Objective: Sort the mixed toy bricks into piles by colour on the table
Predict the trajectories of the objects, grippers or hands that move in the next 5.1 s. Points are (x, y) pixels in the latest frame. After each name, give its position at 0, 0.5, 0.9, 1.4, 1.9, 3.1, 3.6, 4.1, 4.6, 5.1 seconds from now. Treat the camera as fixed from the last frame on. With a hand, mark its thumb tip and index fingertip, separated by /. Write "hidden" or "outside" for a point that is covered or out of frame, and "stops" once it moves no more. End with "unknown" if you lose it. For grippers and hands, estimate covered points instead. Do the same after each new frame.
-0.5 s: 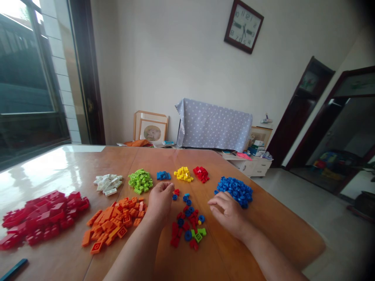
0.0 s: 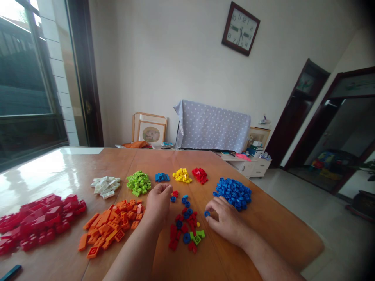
small blue brick: (207, 214) (210, 217) (211, 215) (215, 213) (245, 193) hidden hidden hidden hidden hidden
right hand: (211, 217)/(208, 214) (216, 215)/(214, 217) (215, 216)/(215, 216) (217, 217)/(217, 216) (241, 192)/(241, 187) (226, 197)/(222, 195) (191, 213)/(190, 212) (194, 212)/(190, 213) (188, 214)/(187, 213) (232, 188)/(231, 191)

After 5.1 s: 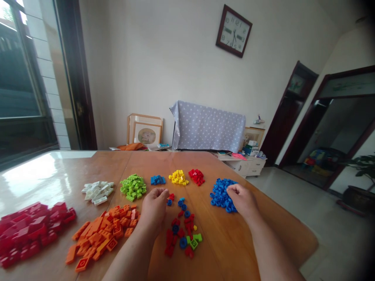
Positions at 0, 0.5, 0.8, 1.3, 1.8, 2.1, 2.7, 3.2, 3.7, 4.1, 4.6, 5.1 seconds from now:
small blue brick: (187, 214) (187, 214) (187, 214) (182, 215) (184, 214) (205, 193) hidden hidden hidden hidden hidden hidden
left hand: (170, 190)/(169, 194) (170, 190)/(169, 194) (169, 190)/(169, 194) (170, 191)/(169, 194) (170, 190)/(169, 194) (170, 190)/(169, 194) (170, 190)/(169, 194) (168, 191)/(167, 194) (168, 193)/(167, 194) (171, 195)/(170, 197) (181, 202)/(180, 200) (179, 200)/(176, 197)
right hand: (229, 189)/(228, 192) (228, 195)/(228, 196) (226, 190)/(224, 191) (189, 217)/(189, 214) (191, 215)/(189, 214) (208, 193)/(207, 194) (234, 187)/(233, 190) (208, 192)/(205, 192) (187, 200)/(181, 198) (187, 199)/(184, 201) (184, 202)/(179, 206) (187, 199)/(182, 196)

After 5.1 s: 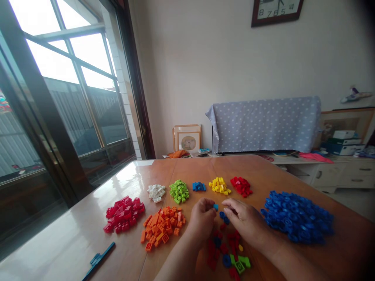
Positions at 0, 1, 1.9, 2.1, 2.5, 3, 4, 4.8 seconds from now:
teal rounded brick: (216, 207) hidden (121, 265) (121, 263) (122, 259) stops
small blue brick: (226, 220) (226, 220) (226, 220) (226, 220) (226, 220) (221, 212) hidden hidden
left hand: (218, 210)/(215, 206) (200, 203)/(200, 200) (112, 267)/(119, 258) (119, 260)/(125, 249) (200, 223)/(202, 221) (212, 211)/(213, 211) (214, 214)/(215, 212) (220, 217)/(224, 221)
right hand: (227, 210)/(221, 206) (232, 211)/(232, 215) unknown

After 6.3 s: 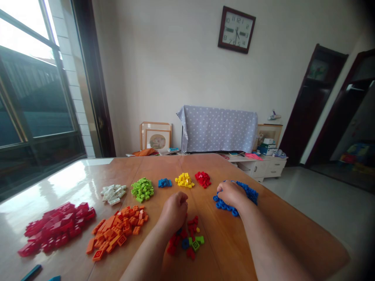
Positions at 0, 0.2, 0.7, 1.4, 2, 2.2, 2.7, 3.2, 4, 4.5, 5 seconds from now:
small blue brick: hidden hidden (192, 201) (219, 186) hidden hidden hidden hidden hidden hidden hidden
blue round brick: (185, 244) (185, 244) (185, 244) (185, 244) (185, 244) (185, 244) (185, 244) (185, 245) (186, 241) (217, 190) hidden
left hand: (183, 206)/(187, 200) (185, 205)/(188, 200) (192, 201)/(188, 192) (183, 191)/(179, 190) (178, 190)/(176, 188) stops
right hand: (222, 195)/(219, 194) (223, 192)/(219, 192) (192, 205)/(189, 202) (220, 187)/(218, 185) (219, 192)/(215, 191) (201, 204)/(197, 205) (182, 233)/(178, 230) (191, 241)/(184, 242) (185, 249)/(184, 245) (216, 194)/(214, 194) (226, 191)/(225, 190)

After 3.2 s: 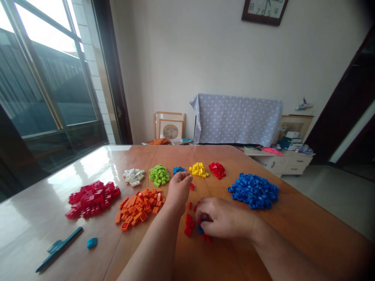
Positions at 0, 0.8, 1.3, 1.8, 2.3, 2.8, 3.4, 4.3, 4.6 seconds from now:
blue round brick: (201, 228) (202, 225) (234, 181) hidden hidden hidden hidden hidden hidden
lime green square brick: (211, 230) (211, 230) (211, 230) (211, 230) (211, 230) (213, 231) (210, 205) (209, 210) (210, 212)
lime green brick: (215, 225) (215, 225) (215, 225) (215, 225) (215, 225) (216, 226) (215, 212) (220, 217) (220, 217)
small red brick: (207, 236) (207, 236) (207, 236) (207, 236) (207, 236) (208, 235) (204, 221) stops
left hand: (195, 177)/(192, 176) (195, 176)/(192, 176) (196, 176)/(192, 176) (196, 176)/(192, 176) (195, 177)/(193, 176) (195, 177)/(192, 176) (196, 178)/(193, 177) (199, 201)/(204, 198) (196, 202)/(201, 199)
right hand: (208, 226)/(201, 225) (201, 232)/(200, 228) (233, 185)/(230, 184) (243, 183)/(242, 182) (236, 185)/(234, 184) (217, 244)/(214, 225) (215, 202)/(213, 203) (219, 210)/(215, 210) (217, 217)/(213, 212)

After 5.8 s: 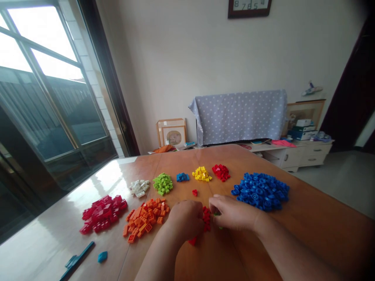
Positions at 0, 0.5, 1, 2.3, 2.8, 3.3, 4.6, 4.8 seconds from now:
lime green square brick: (214, 215) (215, 215) (215, 213) (208, 205) (208, 197) (206, 195) (207, 191) (207, 191)
narrow lime green brick: (204, 223) (205, 223) (206, 223) hidden (211, 201) (211, 200) (211, 196) (211, 195)
left hand: (198, 223)/(202, 221) (203, 224)/(203, 223) (205, 226)/(205, 223) (205, 211)/(211, 207) (208, 203)/(210, 199) (207, 200)/(209, 199) (210, 196)/(210, 190) (208, 195)/(209, 190)
right hand: (218, 221)/(216, 216) (222, 218)/(217, 215) (227, 214)/(222, 213) (216, 207)/(216, 209) (209, 194)/(211, 200) (207, 193)/(210, 200) (210, 188)/(211, 194) (210, 187)/(210, 194)

